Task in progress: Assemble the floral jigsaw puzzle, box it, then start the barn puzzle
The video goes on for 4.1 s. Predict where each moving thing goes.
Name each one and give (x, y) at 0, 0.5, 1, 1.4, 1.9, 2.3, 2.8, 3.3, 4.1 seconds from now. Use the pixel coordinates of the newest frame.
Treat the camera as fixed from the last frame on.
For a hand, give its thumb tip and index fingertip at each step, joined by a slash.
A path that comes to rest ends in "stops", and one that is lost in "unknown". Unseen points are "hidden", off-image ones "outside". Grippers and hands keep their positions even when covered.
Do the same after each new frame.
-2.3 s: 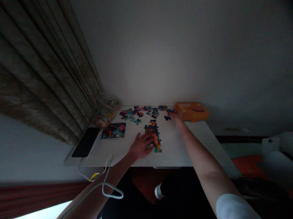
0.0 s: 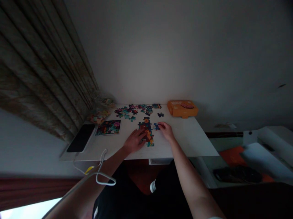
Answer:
left hand: (144, 140)/(147, 134) (149, 133)/(149, 128) stops
right hand: (158, 125)/(158, 124) (159, 124)/(159, 123) (157, 123)/(156, 123) (157, 123)/(156, 120) (159, 123)/(160, 123) (155, 123)/(155, 119) (153, 124)/(153, 121) (156, 123)/(155, 121) (155, 128)/(155, 125)

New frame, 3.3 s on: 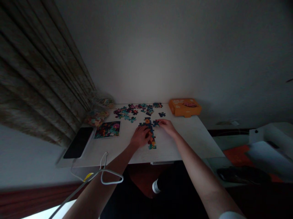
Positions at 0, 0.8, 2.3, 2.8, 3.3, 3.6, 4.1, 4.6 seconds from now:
dark blue jigsaw piece: (156, 123) (156, 128) (154, 130) stops
left hand: (151, 134)/(151, 131) (150, 134)/(151, 130) (150, 134)/(151, 131) (150, 134)/(152, 131) (142, 124)/(144, 122) (150, 114)/(148, 110) (152, 111)/(150, 110) (145, 118)/(145, 114)
right hand: (158, 123)/(156, 121) (157, 129)/(157, 126) (155, 132)/(153, 129) (155, 132)/(152, 129) (154, 132)/(152, 130) (157, 127)/(157, 127) stops

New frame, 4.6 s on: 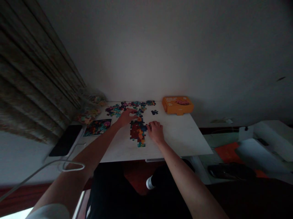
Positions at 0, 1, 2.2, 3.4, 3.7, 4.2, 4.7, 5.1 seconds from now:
teal leaf-patterned jigsaw piece: (136, 113) (126, 146) (134, 143) hidden hidden (138, 145) (136, 147) (137, 148)
left hand: (137, 116)/(137, 112) (126, 148)/(128, 142) (132, 149)/(138, 144) (133, 152)/(140, 146) (133, 153)/(140, 145) (135, 151)/(142, 145) (133, 154)/(137, 147) (135, 154)/(139, 146)
right hand: (148, 125)/(149, 125) (148, 126)/(149, 125) (143, 130)/(144, 126) stops

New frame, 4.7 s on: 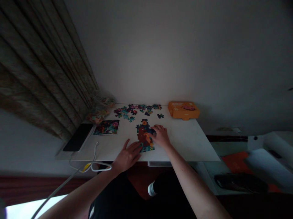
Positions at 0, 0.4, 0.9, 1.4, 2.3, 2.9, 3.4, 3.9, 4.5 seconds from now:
dark blue jigsaw piece with orange detail: hidden hidden hidden hidden (159, 107) (159, 107) (159, 107) (159, 107) (162, 118)
left hand: (139, 155)/(143, 148) (141, 155)/(145, 148) (142, 153)/(142, 145) (140, 154)/(145, 146) (140, 146)/(144, 137) (142, 147)/(144, 138) (142, 143)/(142, 135) stops
right hand: (149, 133)/(151, 128) (149, 133)/(150, 128) (149, 133)/(150, 129) (149, 133)/(150, 129) (151, 131)/(152, 129) (160, 121)/(160, 121) (156, 108)/(159, 105) (158, 107)/(157, 106) (162, 119)/(163, 117)

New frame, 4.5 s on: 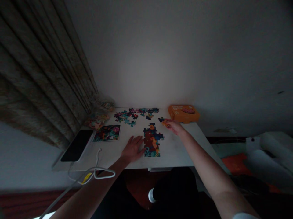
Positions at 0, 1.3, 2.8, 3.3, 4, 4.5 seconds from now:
dark blue jigsaw piece with orange detail: (164, 122) (158, 131) stops
left hand: (144, 148)/(144, 140) (144, 148)/(144, 140) (146, 154)/(149, 142) (146, 155)/(148, 141) (145, 150)/(148, 143) (147, 139)/(151, 135)
right hand: (164, 123)/(164, 121) (158, 134)/(156, 131) (160, 138)/(157, 136) (159, 138)/(157, 135) (163, 128)/(164, 124) (160, 127)/(161, 122)

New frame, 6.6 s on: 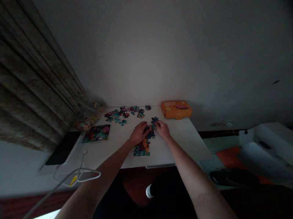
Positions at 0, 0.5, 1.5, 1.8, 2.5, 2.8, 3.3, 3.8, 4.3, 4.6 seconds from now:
left hand: (148, 130)/(149, 126) (138, 144)/(142, 136) (137, 139)/(137, 133) (136, 139)/(137, 133) (137, 141)/(140, 138) stops
right hand: (155, 122)/(155, 125) (158, 120)/(158, 121) (148, 130)/(151, 125) (154, 128)/(156, 123) (154, 123)/(155, 120) (150, 122)/(152, 118) (148, 125)/(147, 122) (150, 125)/(147, 122) (144, 132)/(146, 126) (144, 131)/(146, 127)

